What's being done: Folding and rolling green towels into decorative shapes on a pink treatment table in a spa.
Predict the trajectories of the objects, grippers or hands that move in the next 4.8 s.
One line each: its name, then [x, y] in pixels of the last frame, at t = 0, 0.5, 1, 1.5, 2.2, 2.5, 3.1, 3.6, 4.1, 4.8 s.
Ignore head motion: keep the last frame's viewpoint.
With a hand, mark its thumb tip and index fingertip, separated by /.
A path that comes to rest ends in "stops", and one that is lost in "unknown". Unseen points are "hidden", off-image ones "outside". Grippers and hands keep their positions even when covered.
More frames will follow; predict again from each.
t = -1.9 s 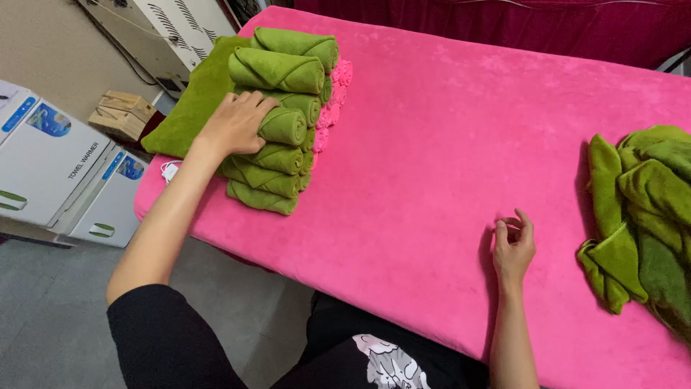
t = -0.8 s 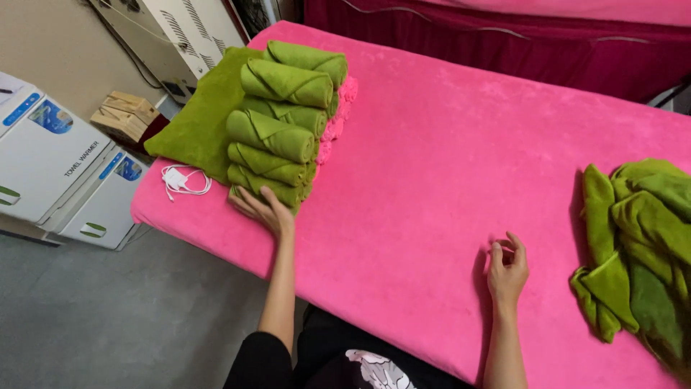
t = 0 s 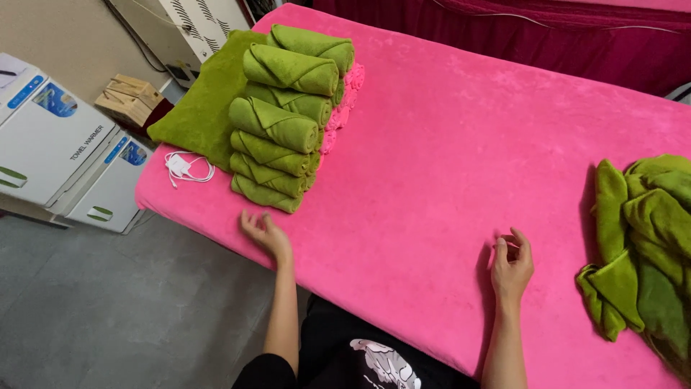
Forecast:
left hand: [267, 212]/[242, 209] [335, 201]/[341, 192] [320, 192]/[321, 173] [330, 151]/[330, 127] [350, 196]/[356, 185] [328, 201]/[332, 183] [313, 194]/[317, 175] [334, 144]/[334, 121] [412, 144]/[415, 133] [462, 215]/[463, 209]
right hand: [501, 240]/[513, 227] [499, 240]/[509, 228] [495, 238]/[503, 227] [496, 239]/[504, 229] [495, 238]/[503, 227] [494, 238]/[502, 226] [495, 237]/[503, 226] [496, 239]/[504, 227] [501, 235]/[509, 224] [664, 237]/[685, 228]

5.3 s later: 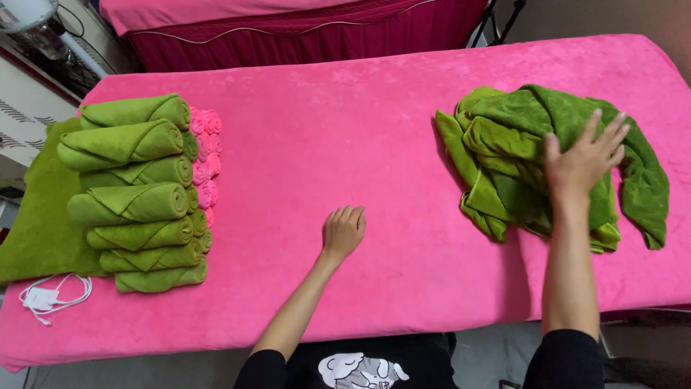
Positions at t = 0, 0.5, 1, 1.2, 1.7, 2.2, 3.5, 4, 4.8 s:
dark green towel: [561, 135] [572, 116] [390, 226] [359, 198] [352, 226] [349, 218] [320, 266] [322, 196] [270, 186]
left hand: [362, 213]/[362, 211] [360, 210]/[359, 206] [367, 174]/[373, 163] [318, 152]/[319, 143] [301, 212]/[291, 196] [294, 204]/[293, 199] [245, 236]/[253, 242] [150, 132]/[154, 127] outside/[1, 103]
right hand: [544, 132]/[589, 113] [624, 83]/[617, 106] [408, 234]/[387, 224] [408, 217]/[386, 199] [334, 232]/[334, 216] [325, 230]/[323, 223] [360, 252]/[356, 246] [430, 150]/[443, 146] [507, 113]/[505, 105]

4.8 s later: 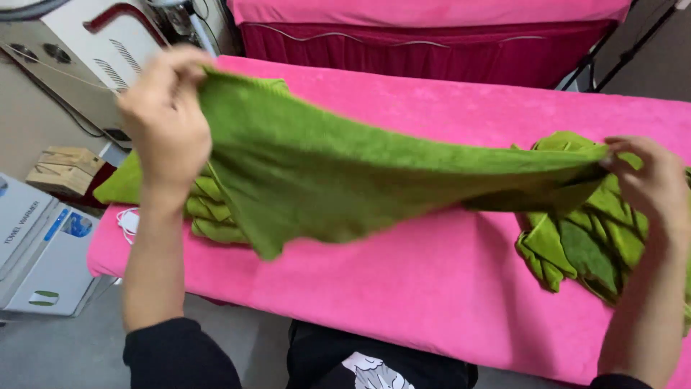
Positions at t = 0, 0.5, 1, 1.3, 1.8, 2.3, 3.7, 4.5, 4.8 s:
dark green towel: [356, 173] [335, 172] [394, 196] [404, 193] [404, 195] [394, 203] [429, 84] [398, 235] [410, 156]
left hand: [183, 63]/[203, 57] [138, 243]/[167, 245] [433, 242]/[432, 220] [420, 270]/[402, 235] [314, 283]/[325, 266] [322, 289]/[307, 265] [288, 110]/[335, 106] [320, 212]/[331, 209] [331, 81]/[339, 77]
right hand: [601, 159]/[600, 151] [534, 38]/[516, 30] [435, 250]/[433, 219] [417, 255]/[418, 249] [469, 269]/[478, 260] [503, 276]/[504, 270] [645, 148]/[615, 139] [529, 269]/[521, 274] [554, 105]/[558, 120]

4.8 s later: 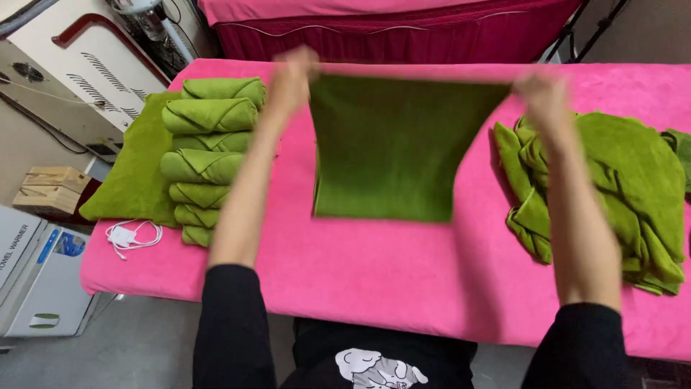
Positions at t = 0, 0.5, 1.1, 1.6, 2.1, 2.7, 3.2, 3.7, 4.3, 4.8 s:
dark green towel: [391, 146] [384, 43] [394, 199] [388, 216] [385, 194] [386, 194] [394, 114] [420, 110] [447, 196] [406, 192]
right hand: [529, 81]/[534, 96] [635, 96]/[625, 99] [486, 318]/[482, 317] [469, 216]/[469, 215] [443, 134]/[445, 131] [433, 137]/[434, 131] [504, 65]/[507, 55] [607, 43]/[617, 29] [660, 173]/[687, 167] [515, 131]/[519, 123]

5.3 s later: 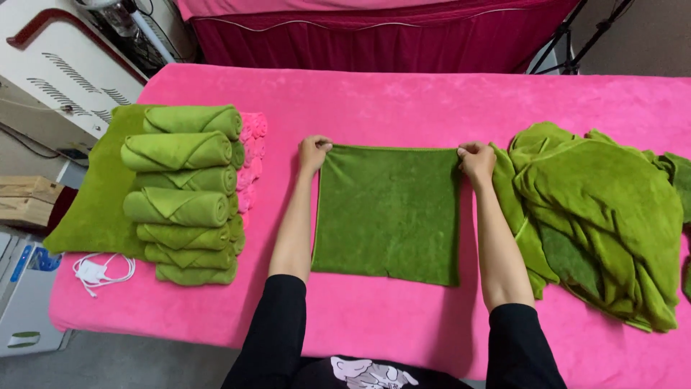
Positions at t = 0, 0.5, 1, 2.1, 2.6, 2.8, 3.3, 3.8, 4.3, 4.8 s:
dark green towel: [389, 214] [390, 211] [390, 211] [387, 200] [384, 207] stops
left hand: [334, 143]/[333, 139] [374, 176]/[380, 164] [389, 172]/[386, 154] [332, 267]/[332, 253] [325, 277]/[323, 270] [363, 284]/[357, 277] [345, 282]/[342, 279] [355, 262]/[356, 249] [338, 222]/[332, 203] [354, 189]/[348, 172]
right hand: [458, 149]/[460, 144] [408, 176]/[407, 167] [391, 169]/[392, 154] [423, 278]/[423, 264] [435, 282]/[428, 280] [381, 287]/[380, 279] [403, 286]/[400, 285] [400, 266]/[402, 257] [404, 234]/[411, 217] [395, 194]/[404, 177]

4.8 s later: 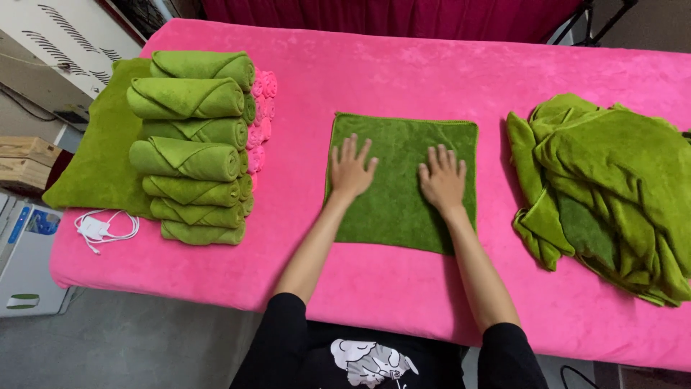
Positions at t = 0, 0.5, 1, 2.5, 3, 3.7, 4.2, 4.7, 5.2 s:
left hand: [377, 159]/[370, 141] [405, 150]/[405, 131] [377, 113]/[373, 101] [366, 110]/[360, 105] [368, 105]/[364, 98] [373, 104]/[370, 99] [383, 111]/[379, 107] [411, 159]/[413, 155] [417, 185]/[426, 182]
right hand: [419, 165]/[429, 148] [406, 146]/[408, 130] [449, 116]/[458, 104] [396, 99]/[401, 93] [353, 143]/[351, 150] [354, 147]/[348, 152] [401, 119]/[398, 121] [423, 109]/[422, 110] [426, 108]/[427, 107]

